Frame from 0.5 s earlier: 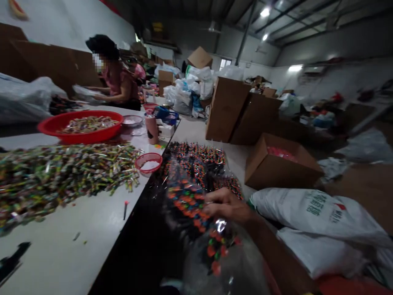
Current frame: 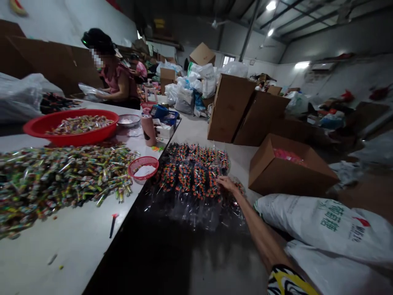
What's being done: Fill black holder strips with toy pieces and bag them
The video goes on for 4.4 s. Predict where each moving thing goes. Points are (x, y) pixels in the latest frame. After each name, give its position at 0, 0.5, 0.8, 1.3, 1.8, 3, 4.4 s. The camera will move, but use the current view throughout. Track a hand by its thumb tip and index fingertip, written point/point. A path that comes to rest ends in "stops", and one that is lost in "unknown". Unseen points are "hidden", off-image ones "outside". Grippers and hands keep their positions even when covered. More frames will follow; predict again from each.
clear plastic bag of black toys: (209, 197) (176, 188) stops
right hand: (212, 183)/(217, 188) (187, 179)/(189, 182) (56, 232)/(58, 227) (6, 255)/(5, 256) outside outside outside

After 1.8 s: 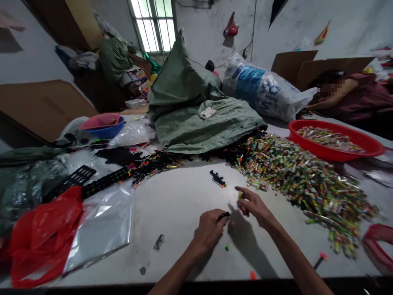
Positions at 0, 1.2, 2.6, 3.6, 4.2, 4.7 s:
black gun-shaped toy holder: (222, 216) (218, 226) (188, 210) stops
black gun-shaped toy holder: (217, 179) (217, 179) (223, 212) (208, 208) (197, 192) (197, 192)
small clear tube of colorful pieces: (240, 196) (230, 224) (204, 208) stops
small clear tube of colorful pieces: hidden (256, 206) (260, 221) (228, 222) (211, 201) (211, 201)
left hand: (225, 220)/(229, 219) (223, 230)/(225, 232) (243, 225)/(239, 221) (226, 221)/(223, 219) (196, 161)/(195, 161) unknown
right hand: (237, 205)/(233, 195) (228, 222)/(229, 227) (261, 227)/(253, 218) (229, 227)/(223, 229) (247, 194)/(246, 194) (246, 194)/(246, 191)

